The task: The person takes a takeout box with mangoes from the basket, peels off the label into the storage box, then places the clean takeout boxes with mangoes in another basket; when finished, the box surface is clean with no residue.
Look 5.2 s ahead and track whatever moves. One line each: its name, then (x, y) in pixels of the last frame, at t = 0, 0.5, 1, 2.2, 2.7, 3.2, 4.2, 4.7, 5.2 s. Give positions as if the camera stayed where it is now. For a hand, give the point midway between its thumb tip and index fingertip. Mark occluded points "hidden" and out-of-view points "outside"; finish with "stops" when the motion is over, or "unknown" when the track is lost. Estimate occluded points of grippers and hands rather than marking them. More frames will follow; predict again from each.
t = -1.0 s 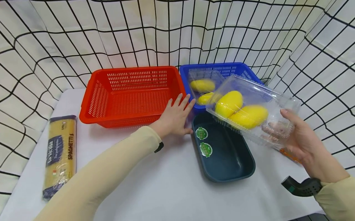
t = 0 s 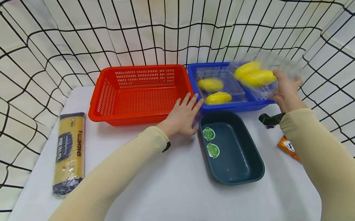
clear plastic takeout box with mangoes: (265, 74) (256, 75) (252, 73) (252, 79) stops
right hand: (279, 73) (270, 78) (278, 62) (266, 77) (272, 70) (258, 71) (238, 74) (238, 72) (238, 69)

